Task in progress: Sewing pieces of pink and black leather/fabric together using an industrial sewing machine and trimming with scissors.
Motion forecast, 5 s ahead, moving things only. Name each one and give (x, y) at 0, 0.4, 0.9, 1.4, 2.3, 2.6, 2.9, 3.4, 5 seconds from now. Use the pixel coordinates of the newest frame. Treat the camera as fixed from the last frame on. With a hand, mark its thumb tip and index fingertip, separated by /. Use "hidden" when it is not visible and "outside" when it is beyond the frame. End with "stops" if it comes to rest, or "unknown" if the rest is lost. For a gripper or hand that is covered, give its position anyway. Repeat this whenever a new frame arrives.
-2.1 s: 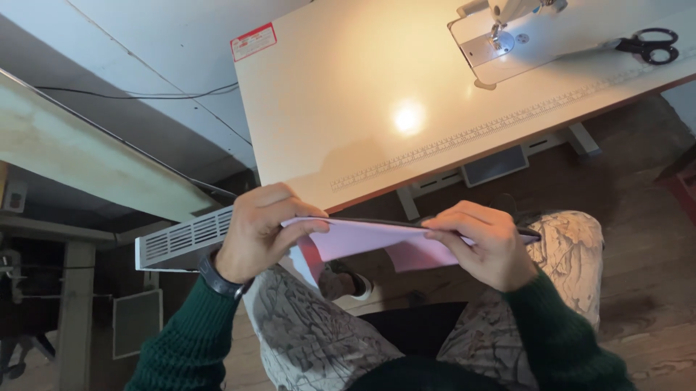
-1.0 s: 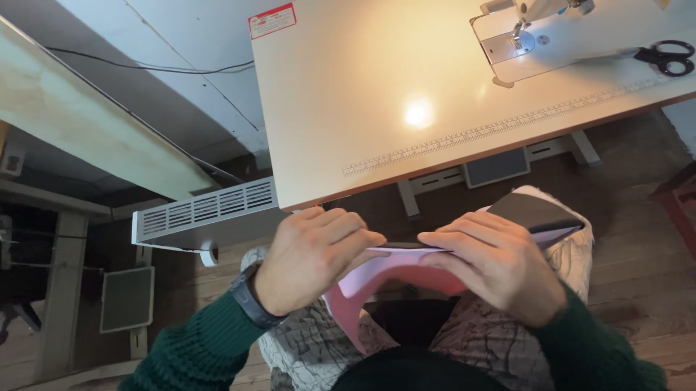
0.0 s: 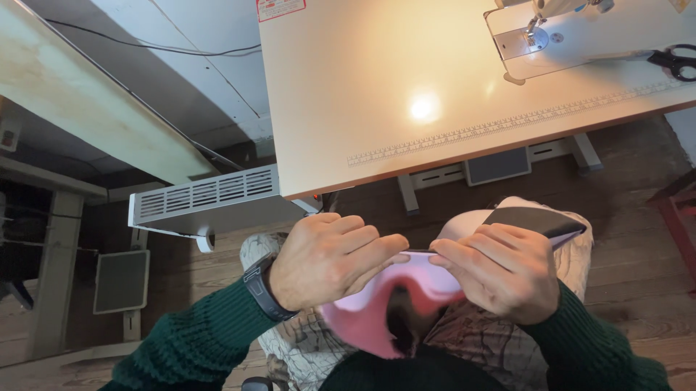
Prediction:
pink and black leather piece with white backing: (400, 293) (399, 286) (409, 277) (339, 191) (367, 209) (374, 205) (358, 170) (355, 131) (328, 209)
left hand: (401, 251)/(399, 239) (372, 262)/(363, 251) (330, 247)/(327, 235) (371, 71)/(368, 68) (430, 158)/(426, 143) (428, 150)/(420, 136) (385, 82)/(383, 77) (379, 39)/(378, 37) (329, 55)/(300, 41)
right hand: (439, 254)/(442, 245) (435, 260)/(437, 247) (469, 246)/(476, 243) (439, 202)/(431, 195) (425, 213)/(421, 216) (435, 214)/(431, 217) (444, 189)/(437, 186) (434, 174)/(425, 178) (486, 268)/(479, 259)

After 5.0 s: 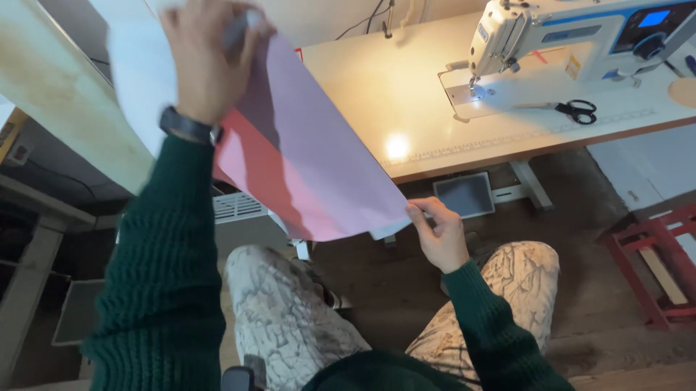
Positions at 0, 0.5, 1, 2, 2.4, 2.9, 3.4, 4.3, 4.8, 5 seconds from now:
pink and black leather piece with white backing: (277, 136) (324, 184) (340, 173) (330, 179) (338, 194) (354, 206) (363, 178) (355, 160) stops
left hand: (271, 26)/(254, 16) (366, 83)/(360, 82) (401, 90)/(399, 81) (410, 122)/(410, 105) (419, 128)/(414, 112) (404, 110)/(398, 111) (447, 111)/(447, 101) (459, 132)/(451, 109) stops
right hand: (409, 211)/(406, 207) (413, 230)/(405, 229) (406, 169)/(405, 179) (417, 175)/(418, 184) (423, 152)/(419, 155) (429, 155)/(428, 157) (469, 175)/(464, 177) (450, 114)/(473, 94) (460, 131)/(481, 118) (483, 115)/(503, 129)

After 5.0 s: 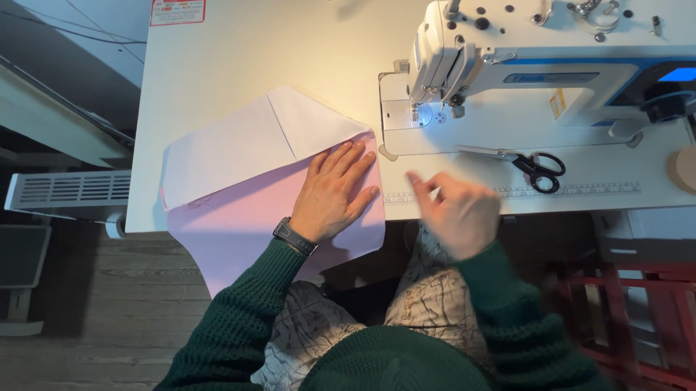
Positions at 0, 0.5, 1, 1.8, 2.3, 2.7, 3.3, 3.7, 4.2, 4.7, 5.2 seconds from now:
left hand: (377, 190)/(373, 155) (377, 193)/(373, 158) (377, 193)/(372, 157) (377, 192)/(370, 158) (377, 194)/(365, 157) (402, 145)/(416, 127) (398, 124)/(414, 115) (406, 114)/(402, 105) (392, 93)/(393, 90) (412, 108)/(410, 105) (415, 128)/(413, 122)
right hand: (408, 181)/(432, 197) (396, 162)/(419, 141) (386, 153)/(413, 129) (383, 181)/(412, 138) (362, 168)/(400, 151) (391, 178)/(403, 150) (386, 169)/(404, 148) (382, 162)/(387, 149) (362, 179)/(390, 137) (433, 126)/(441, 113) (425, 117)/(421, 104)

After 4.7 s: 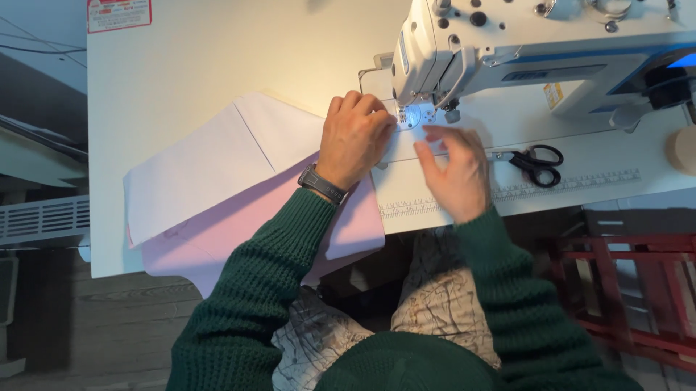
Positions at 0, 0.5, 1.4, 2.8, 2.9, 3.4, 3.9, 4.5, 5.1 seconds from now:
left hand: (392, 125)/(390, 123) (398, 147)/(394, 141) (389, 121)/(389, 117) (392, 117)/(387, 113) (397, 128)/(388, 124) (393, 114)/(384, 115) (395, 126)/(383, 129) (389, 130)/(380, 135) (391, 128)/(381, 126)
right hand: (416, 144)/(423, 130) (406, 133)/(400, 120) (407, 123)/(415, 113) (413, 118)/(423, 114) (404, 114)/(422, 117) (465, 107)/(479, 83) (500, 95)/(505, 102) (511, 89)/(511, 107) (491, 66)/(494, 90)

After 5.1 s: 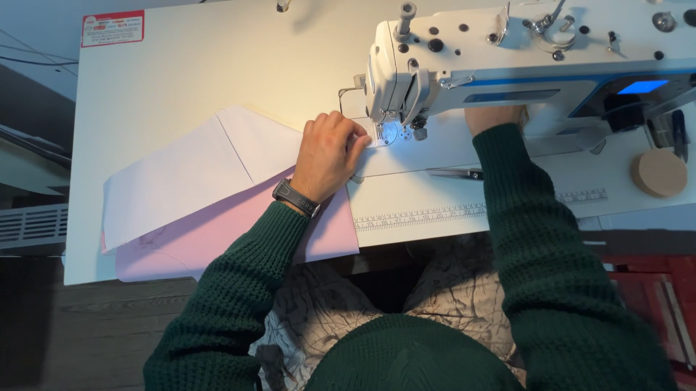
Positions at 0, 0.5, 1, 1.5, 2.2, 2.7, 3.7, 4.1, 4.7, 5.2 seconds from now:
pink tweezers: hidden (452, 118) (399, 138) (392, 135) (427, 149) (405, 122) (456, 110) (411, 125) stops
right hand: (467, 79)/(471, 101) (457, 129)/(461, 123) (398, 137)/(410, 140) (395, 142)/(398, 135) (417, 147)/(427, 149) (394, 128)/(426, 145) (436, 104)/(441, 132) (417, 122)/(434, 140) (417, 131)/(428, 145) (415, 121)/(434, 140)

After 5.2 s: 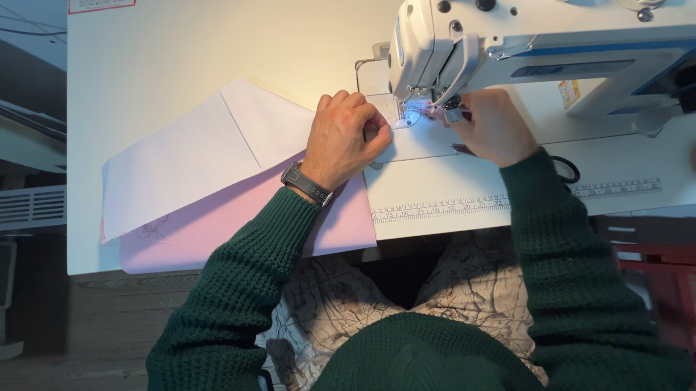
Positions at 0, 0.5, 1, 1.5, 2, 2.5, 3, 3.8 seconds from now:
pink tweezers: (435, 111) (440, 109) (481, 97) (433, 108) (435, 108) (453, 104) (438, 107) (436, 108)
right hand: (440, 108)/(460, 128) (447, 113)/(453, 129) (452, 99)/(460, 96) (433, 118)/(438, 95) (436, 119)/(432, 114) (431, 108)/(444, 126) (427, 109)/(444, 126) (427, 109)/(437, 121)

